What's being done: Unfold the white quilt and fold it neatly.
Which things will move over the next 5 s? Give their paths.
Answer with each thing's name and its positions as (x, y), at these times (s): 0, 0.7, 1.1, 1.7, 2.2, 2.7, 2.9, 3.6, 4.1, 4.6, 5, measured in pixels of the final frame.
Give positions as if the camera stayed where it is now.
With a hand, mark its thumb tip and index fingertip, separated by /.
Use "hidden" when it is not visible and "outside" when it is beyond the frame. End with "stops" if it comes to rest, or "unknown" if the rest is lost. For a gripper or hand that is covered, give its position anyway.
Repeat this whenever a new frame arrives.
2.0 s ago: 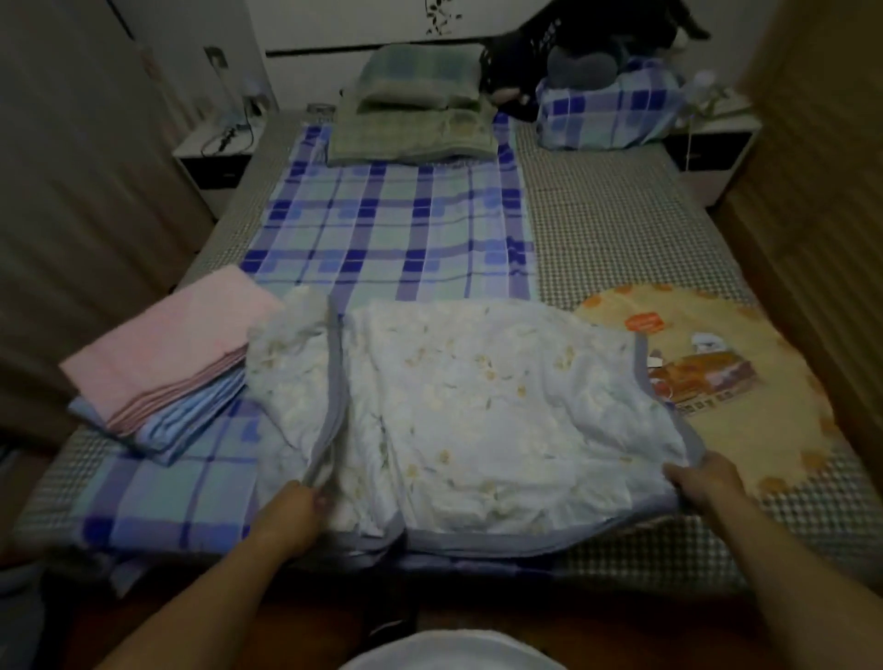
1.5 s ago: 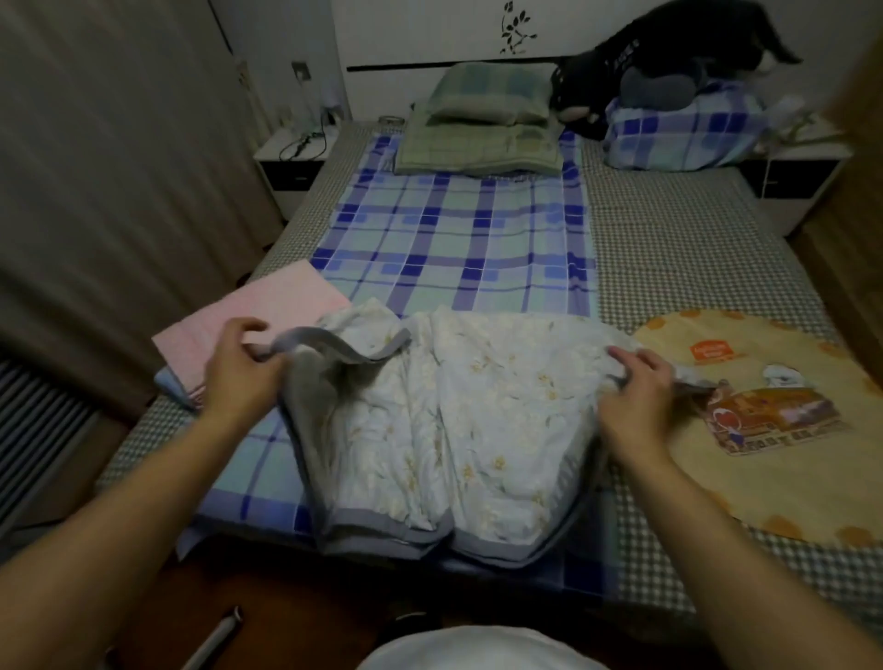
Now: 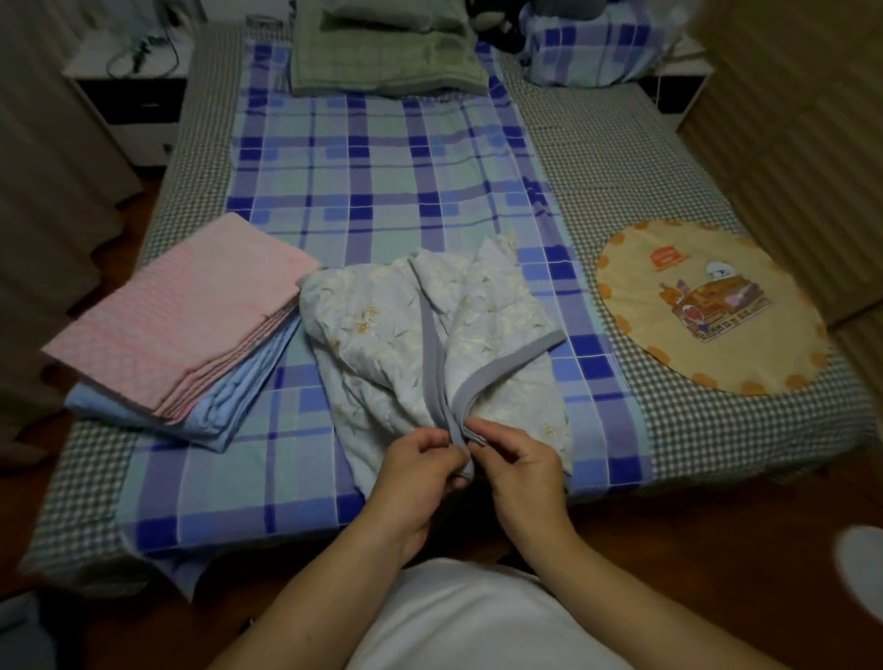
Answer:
white floral quilt with gray trim: (435, 356) (428, 358) (426, 356) (423, 350) (422, 344) (541, 342) (753, 107) outside outside outside outside
left hand: (464, 459)/(470, 447) (448, 442)/(457, 438) (444, 436)/(458, 432) (439, 439)/(451, 434) (451, 421)/(467, 418) (639, 244)/(646, 179) outside outside outside (690, 45)/(665, 59) outside
right hand: (474, 443)/(471, 414) (454, 449)/(458, 414) (464, 442)/(458, 419) (464, 430)/(458, 415) (463, 436)/(475, 415) (814, 150)/(815, 88) unknown

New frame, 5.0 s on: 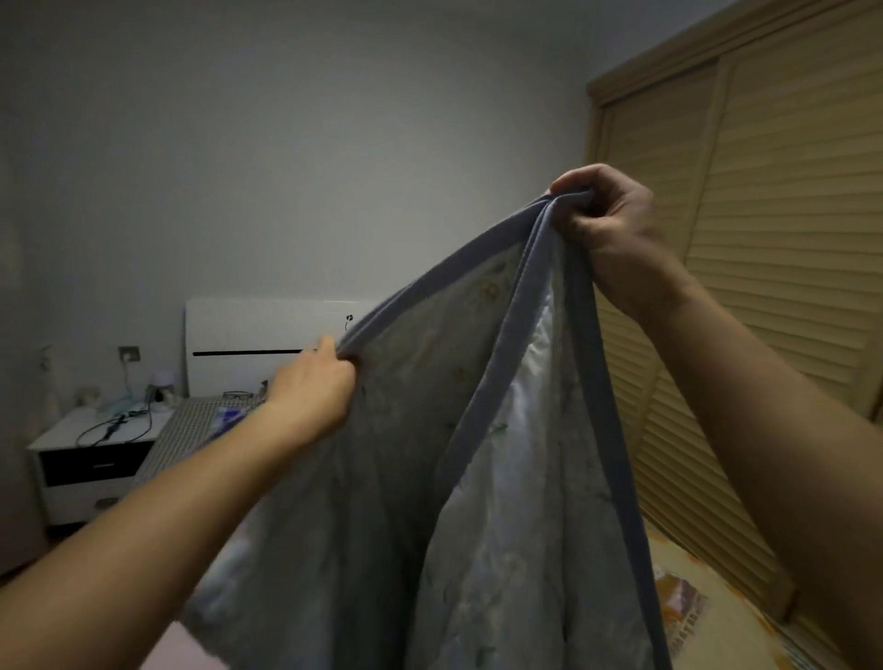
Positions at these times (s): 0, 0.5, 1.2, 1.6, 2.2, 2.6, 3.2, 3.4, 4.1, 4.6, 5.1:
white floral quilt with gray trim: (455, 470) (502, 508) (437, 595) (436, 594) (443, 590) (435, 609) (428, 664) outside (489, 644) (481, 659) (481, 661)
left hand: (340, 390)/(344, 377) (518, 651)/(498, 595) outside (420, 474)/(383, 410) (384, 509)/(396, 499) (360, 528)/(368, 483) (376, 530)/(387, 559) (403, 540)/(406, 541) outside outside outside
right hand: (553, 214)/(553, 193) (539, 267)/(532, 249) (481, 339)/(470, 324) (448, 373)/(439, 356) (476, 377)/(471, 359) (489, 399)/(468, 380) (453, 431)/(443, 447) (386, 599)/(397, 586) (496, 433)/(486, 438) stops

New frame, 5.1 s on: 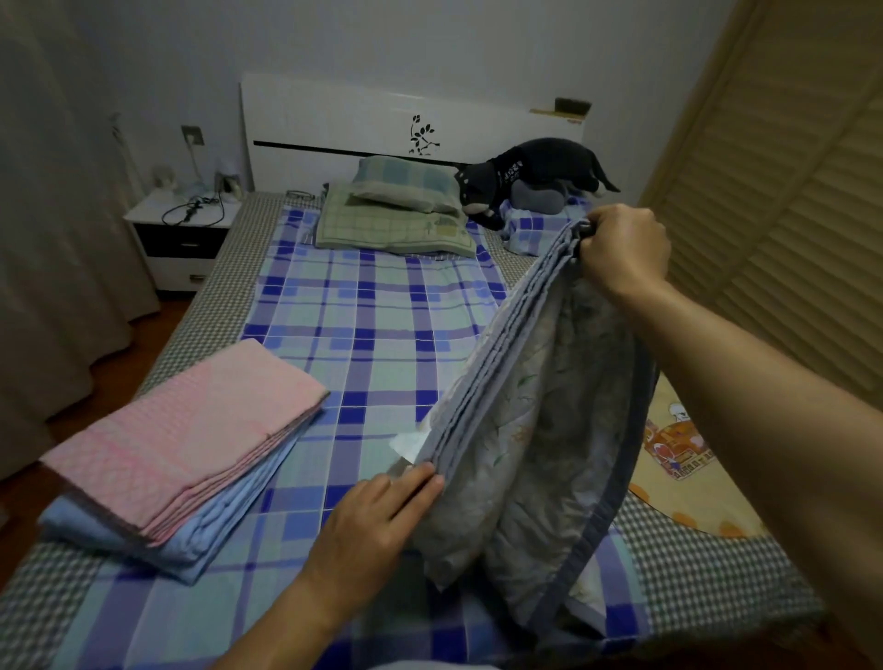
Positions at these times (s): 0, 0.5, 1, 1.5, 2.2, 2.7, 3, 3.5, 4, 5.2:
white floral quilt with gray trim: (538, 428) (523, 436) (516, 447) (502, 454) (476, 548) outside (505, 111) (485, 463) (479, 475) (529, 284)
left hand: (403, 512)/(440, 476) (383, 513)/(382, 488) (352, 507)/(352, 501) (304, 427)/(319, 409) (307, 560)/(301, 557) outside (264, 133)/(275, 120) (347, 664)/(351, 631) (344, 639)/(334, 650) (297, 227)/(312, 211)
right hand: (595, 230)/(581, 233) (577, 239)/(569, 242) (588, 258)/(581, 256) (605, 322)/(597, 319) (595, 619)/(603, 613) outside (704, 163)/(719, 152) (618, 537)/(632, 548) (631, 580)/(621, 593) (747, 257)/(723, 254)

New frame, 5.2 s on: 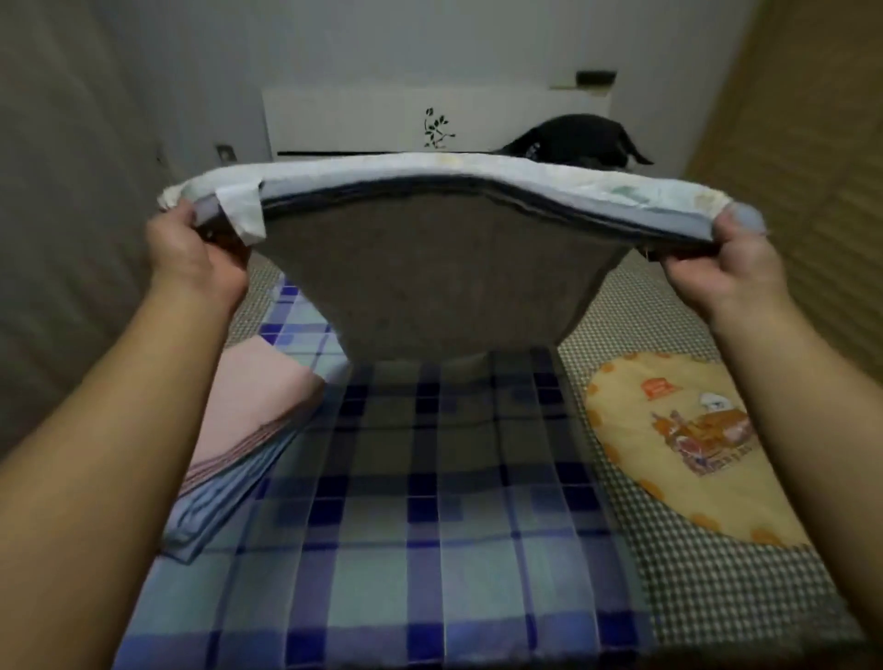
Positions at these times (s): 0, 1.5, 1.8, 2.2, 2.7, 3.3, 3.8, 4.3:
white floral quilt with gray trim: (448, 256) (445, 477) (444, 467) (461, 437) (504, 461) (505, 446) (510, 441) (500, 445)
left hand: (199, 212)/(221, 196) (322, 532)/(316, 536) (352, 510)/(330, 491) (509, 468)/(518, 457) (561, 436)/(570, 435) (514, 435)/(538, 440) (542, 437)/(535, 438) (527, 426)/(533, 419)
right hand: (706, 206)/(682, 207) (557, 462)/(566, 459) (557, 464)/(582, 459) (581, 534)/(561, 525) (590, 504)/(601, 504) (587, 515)/(593, 498) (580, 496)/(581, 514) (585, 497)/(587, 481)

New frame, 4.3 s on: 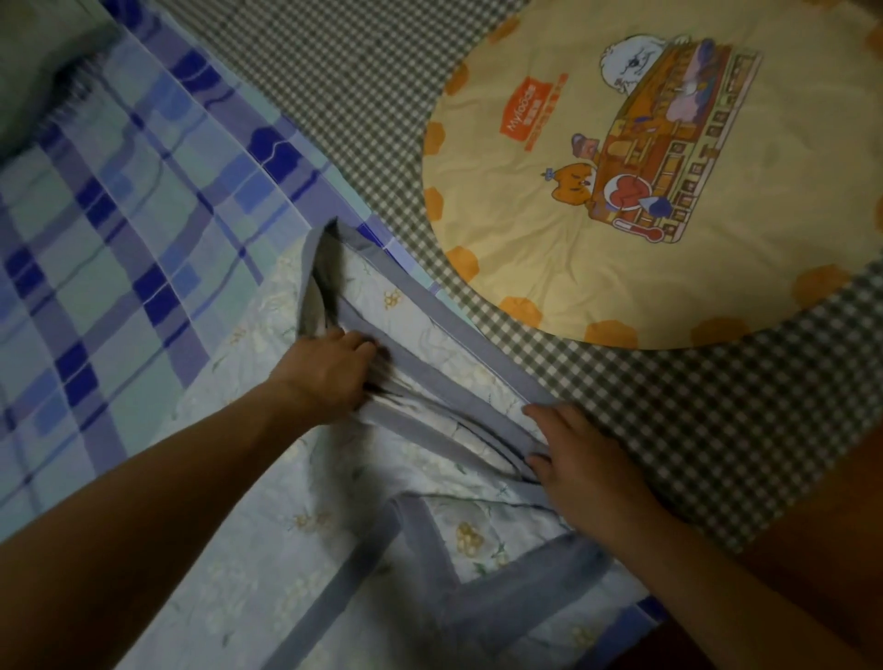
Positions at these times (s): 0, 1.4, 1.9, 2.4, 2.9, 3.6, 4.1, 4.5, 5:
white floral quilt with gray trim: (345, 483) (298, 438) (293, 437) (314, 434) (311, 423) (283, 484) (273, 486) (297, 466) (282, 462)
left hand: (373, 385)/(377, 356) (282, 308)/(274, 289) (265, 316)/(259, 285) (185, 386)/(170, 377) (151, 412)/(156, 428) (109, 497)/(115, 509) (10, 539)/(12, 530) (124, 513)/(109, 500) (70, 521)/(77, 510)
right hand: (527, 450)/(516, 414) (305, 288)/(306, 298) (286, 276)/(285, 280) (345, 248)/(342, 260) (337, 201)/(345, 220) (271, 256)/(300, 250) (300, 237)/(323, 240) (301, 243)/(329, 242) (268, 239)/(278, 251)

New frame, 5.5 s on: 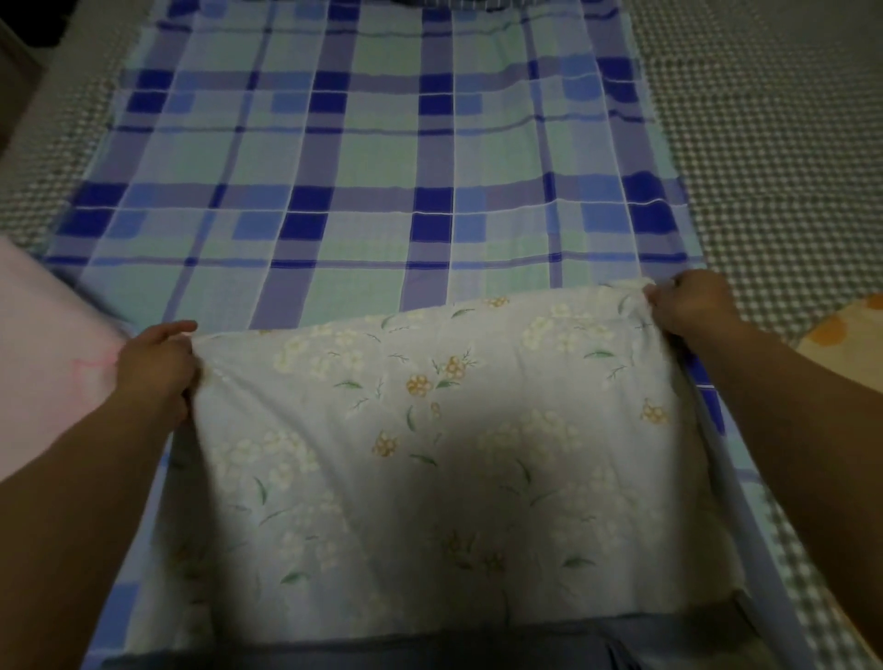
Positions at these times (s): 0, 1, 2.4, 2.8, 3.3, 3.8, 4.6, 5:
white floral quilt with gray trim: (441, 477) (482, 486) (601, 581) (604, 585) (587, 571) (600, 561) (581, 516) (620, 521)
left hand: (184, 343)/(198, 328) (452, 404)/(447, 354) (668, 505)/(724, 498) (670, 512)/(712, 517) (677, 475)/(698, 464) (721, 459)/(717, 432) (650, 351)/(668, 348) (695, 319)/(717, 303)
right hand: (648, 284)/(659, 292) (695, 306)/(706, 314) outside outside outside outside (783, 666)/(779, 664) outside

